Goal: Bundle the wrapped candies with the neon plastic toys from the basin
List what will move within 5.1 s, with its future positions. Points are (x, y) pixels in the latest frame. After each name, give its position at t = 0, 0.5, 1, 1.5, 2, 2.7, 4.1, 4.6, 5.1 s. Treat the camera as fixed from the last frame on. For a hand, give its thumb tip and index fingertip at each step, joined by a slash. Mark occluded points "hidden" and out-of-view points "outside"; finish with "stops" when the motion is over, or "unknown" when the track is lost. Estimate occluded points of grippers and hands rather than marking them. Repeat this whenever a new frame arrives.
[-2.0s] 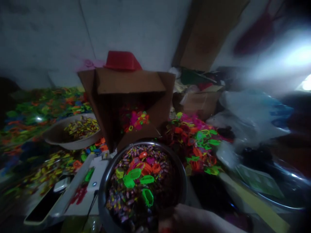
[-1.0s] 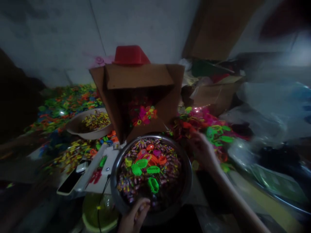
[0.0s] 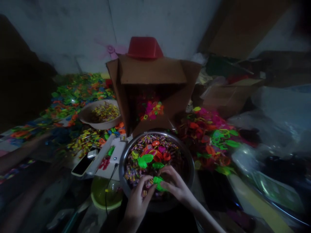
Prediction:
neon green plastic toy: (158, 183) (164, 184) (161, 179) (161, 182) (167, 182) hidden hidden hidden hidden
neon orange plastic toy: (166, 157) (166, 157) (166, 157) (166, 157) (166, 157) (166, 157) (164, 181) (162, 179) (167, 173)
small bunch of wrapped candies: (147, 186) (150, 193) (151, 188) (150, 188) (148, 190) (139, 189) (149, 184) (151, 180) (154, 175)
left hand: (154, 187)/(153, 179) (154, 193)/(154, 191) (154, 190)/(155, 188) (149, 192)/(153, 187) (151, 192)/(154, 187) (145, 188)/(144, 189) (149, 186)/(153, 184) (150, 182)/(156, 180) (156, 178)/(155, 177)
right hand: (161, 182)/(160, 174) (164, 189)/(156, 180) (162, 189)/(153, 180) (159, 191)/(151, 181) (160, 193)/(155, 189) unknown

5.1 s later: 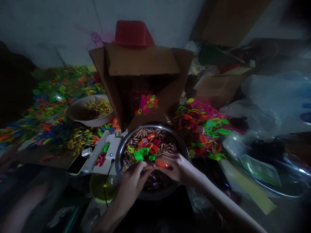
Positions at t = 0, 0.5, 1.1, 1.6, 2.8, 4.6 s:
neon orange plastic toy: (162, 164) (170, 164) (174, 167) hidden hidden hidden
small bunch of wrapped candies: (149, 167) (157, 164) (160, 167) hidden hidden hidden
left hand: (151, 170)/(150, 170) (157, 168)/(159, 169) (158, 171)/(159, 162) (148, 175)/(153, 174) (145, 181)/(146, 185) (146, 180)/(144, 182)
right hand: (157, 169)/(153, 164) (164, 168)/(163, 165) (174, 169)/(169, 171) unknown

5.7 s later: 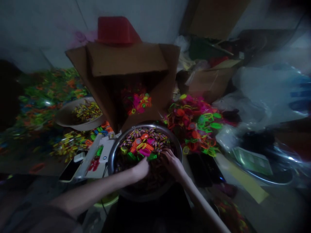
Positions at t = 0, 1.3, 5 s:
left hand: (159, 172)/(161, 166) (141, 173)/(145, 176) unknown
right hand: (161, 158)/(161, 153) (163, 157)/(160, 156) (150, 156)/(151, 153)

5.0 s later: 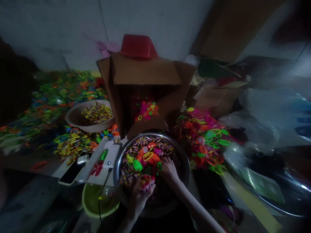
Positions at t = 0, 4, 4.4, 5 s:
right hand: (157, 167)/(158, 163) (149, 173)/(148, 157) (155, 173)/(154, 168) (156, 179)/(155, 172)

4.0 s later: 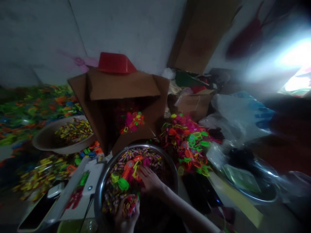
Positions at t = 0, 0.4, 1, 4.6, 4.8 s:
handful of wrapped candies: (129, 205) (130, 207) (130, 209) (135, 210) (136, 210)
yellow plastic toy: hidden (144, 185) (146, 191) hidden hidden
right hand: (137, 192)/(135, 173) (143, 191)/(142, 185) (143, 199)/(143, 190) (146, 208)/(144, 203) (148, 201)/(147, 201)

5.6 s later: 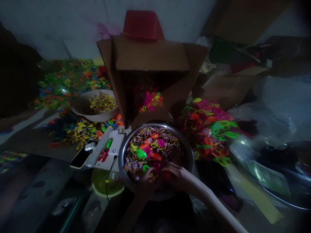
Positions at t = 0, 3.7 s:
handful of wrapped candies: (153, 176) (148, 180)
neon green plastic toy: (141, 153) (165, 165)
left hand: (158, 177)/(156, 169) (150, 178)/(150, 171)
right hand: (166, 178)/(160, 174) (157, 172)/(156, 158)

